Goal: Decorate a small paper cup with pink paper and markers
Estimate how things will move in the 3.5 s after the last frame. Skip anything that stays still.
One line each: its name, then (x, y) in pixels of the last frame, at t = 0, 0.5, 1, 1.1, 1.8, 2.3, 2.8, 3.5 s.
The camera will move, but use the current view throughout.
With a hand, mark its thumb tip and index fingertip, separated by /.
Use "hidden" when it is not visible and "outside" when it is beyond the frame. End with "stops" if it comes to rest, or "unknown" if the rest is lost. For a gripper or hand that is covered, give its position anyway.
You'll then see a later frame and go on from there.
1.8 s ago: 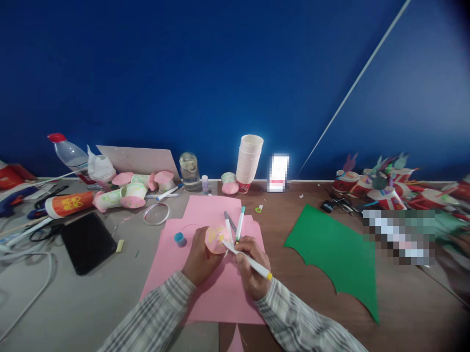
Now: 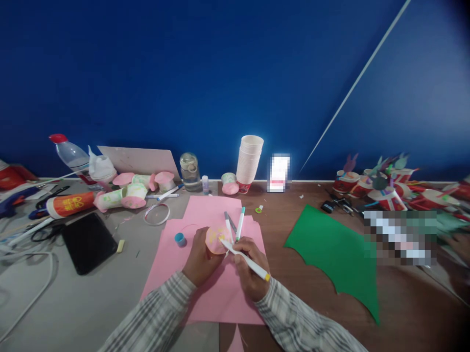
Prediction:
white marker with yellow end: (248, 260) (247, 259) (246, 260) (247, 260) (249, 261) (249, 260) (250, 259) (254, 247)
left hand: (225, 249)/(218, 230) (225, 249)/(218, 230) (225, 249)/(218, 231) (225, 249)/(218, 231) (225, 249)/(218, 231) (225, 249)/(219, 230) (225, 249)/(218, 231) (219, 248)/(207, 222)
right hand: (237, 255)/(233, 250) (237, 255)/(233, 250) (237, 254)/(233, 250) (237, 254)/(232, 250) (240, 255)/(235, 251) (239, 254)/(234, 251) (240, 253)/(234, 251) (244, 242)/(243, 227)

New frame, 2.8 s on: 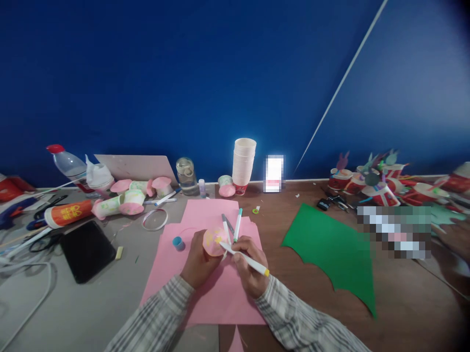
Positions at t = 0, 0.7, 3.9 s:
small paper cup with pink top and yellow drawing: (214, 242) (216, 241) (140, 192)
white marker with yellow end: (246, 259) (251, 247) (247, 251)
left hand: (223, 251)/(215, 233) (216, 250)/(204, 225) (143, 194)/(124, 181)
right hand: (236, 254)/(231, 252) (240, 243)/(239, 228) (237, 247)/(234, 235)

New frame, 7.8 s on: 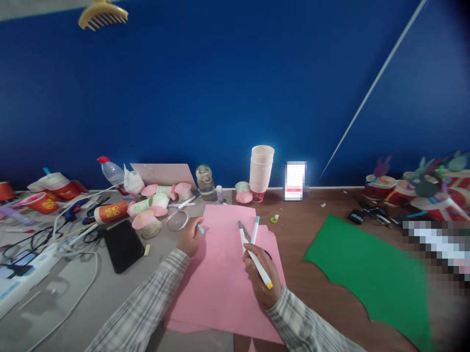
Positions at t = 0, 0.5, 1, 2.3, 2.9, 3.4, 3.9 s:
small green-patterned paper cup with pink top: (244, 193) (244, 193) (244, 193) (244, 191) (153, 192) (155, 194) (157, 196)
left hand: (200, 229)/(206, 221) (208, 233)/(210, 223) (206, 228)/(217, 221) (244, 198)/(246, 188) (142, 179)/(140, 180) unknown

